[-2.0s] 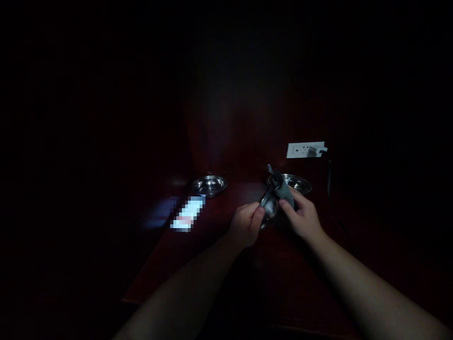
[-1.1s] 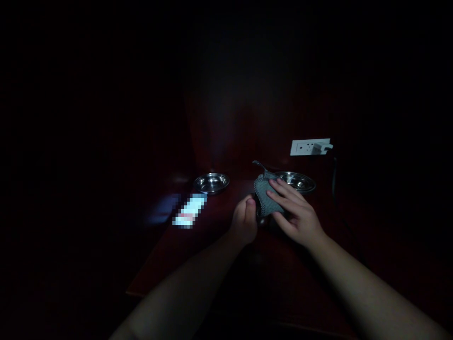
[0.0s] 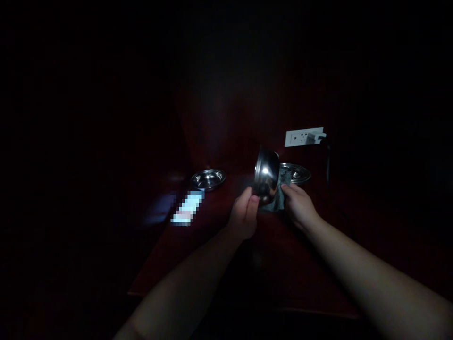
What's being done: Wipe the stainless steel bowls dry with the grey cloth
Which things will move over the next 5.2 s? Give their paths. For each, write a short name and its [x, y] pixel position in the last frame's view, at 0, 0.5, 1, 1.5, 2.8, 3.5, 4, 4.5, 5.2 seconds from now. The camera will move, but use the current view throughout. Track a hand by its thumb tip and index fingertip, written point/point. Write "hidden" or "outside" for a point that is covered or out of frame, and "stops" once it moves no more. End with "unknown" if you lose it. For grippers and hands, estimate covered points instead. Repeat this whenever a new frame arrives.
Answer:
stainless steel bowl: [267, 176] [281, 184] [279, 185] [274, 190] [263, 190] [257, 189] [250, 181] [247, 175] [275, 177]
grey cloth: [280, 191] [298, 179] [299, 169] [292, 169] [278, 176] [270, 181] [270, 183] [268, 196] [293, 182]
left hand: [258, 195]/[269, 194] [261, 198]/[265, 209] [261, 198]/[264, 208] [260, 198]/[261, 211] [253, 192]/[260, 202] [252, 191]/[259, 196] [264, 196]/[268, 187] [254, 188]/[257, 181] [261, 195]/[270, 199]
right hand: [280, 184]/[275, 183] [295, 178]/[291, 178] [300, 176]/[295, 176] [294, 180]/[288, 177] [286, 185]/[278, 184] [276, 193]/[269, 191] [272, 194]/[270, 189] [264, 208]/[262, 201] [283, 186]/[283, 182]

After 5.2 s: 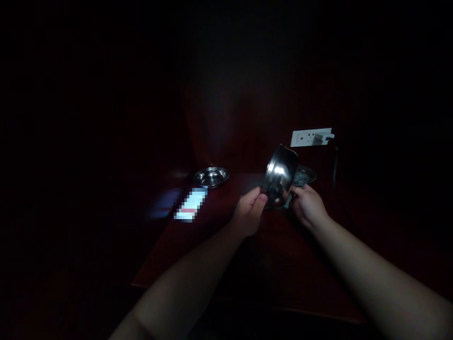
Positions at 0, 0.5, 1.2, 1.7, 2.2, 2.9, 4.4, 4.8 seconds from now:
stainless steel bowl: [281, 177] [288, 189] [284, 191] [281, 194] [278, 194] [272, 194] [246, 175] [251, 176]
grey cloth: [298, 182] [289, 178] [277, 173] [295, 172] [295, 169] [279, 176] [265, 190] [275, 195]
left hand: [266, 194]/[275, 198] [273, 204]/[277, 214] [277, 210]/[272, 220] [276, 207]/[272, 220] [273, 204]/[269, 218] [268, 200]/[273, 211] [240, 177]/[245, 168] [240, 176]/[245, 170]

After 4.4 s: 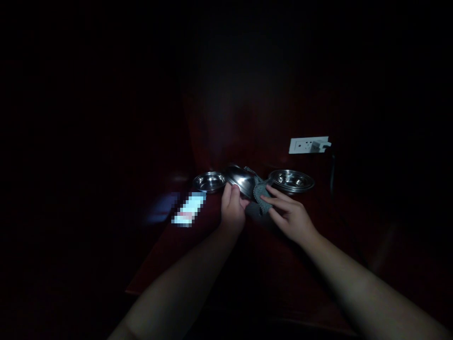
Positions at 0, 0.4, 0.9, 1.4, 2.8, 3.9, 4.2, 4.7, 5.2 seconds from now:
stainless steel bowl: [243, 182] [248, 183] [276, 188] [279, 197] [255, 192] [264, 185] [261, 183] [266, 178] [266, 180]
grey cloth: [261, 197] [271, 202] [293, 190] [298, 181] [267, 200] [271, 209] [266, 217] [269, 217] [272, 216]
left hand: [237, 184]/[242, 175] [237, 183]/[243, 177] [260, 201]/[268, 208] [263, 205]/[271, 212] [246, 193]/[254, 193] [250, 198]/[260, 197] [251, 197]/[260, 194] [256, 199]/[266, 194] [259, 201]/[267, 195]
right hand: [269, 210]/[260, 197] [275, 195]/[270, 194] [290, 190]/[289, 189] [296, 189]/[294, 187] [270, 209]/[264, 205] [272, 199]/[268, 196] [267, 205]/[262, 202] [273, 198]/[269, 197] [271, 197]/[269, 197]

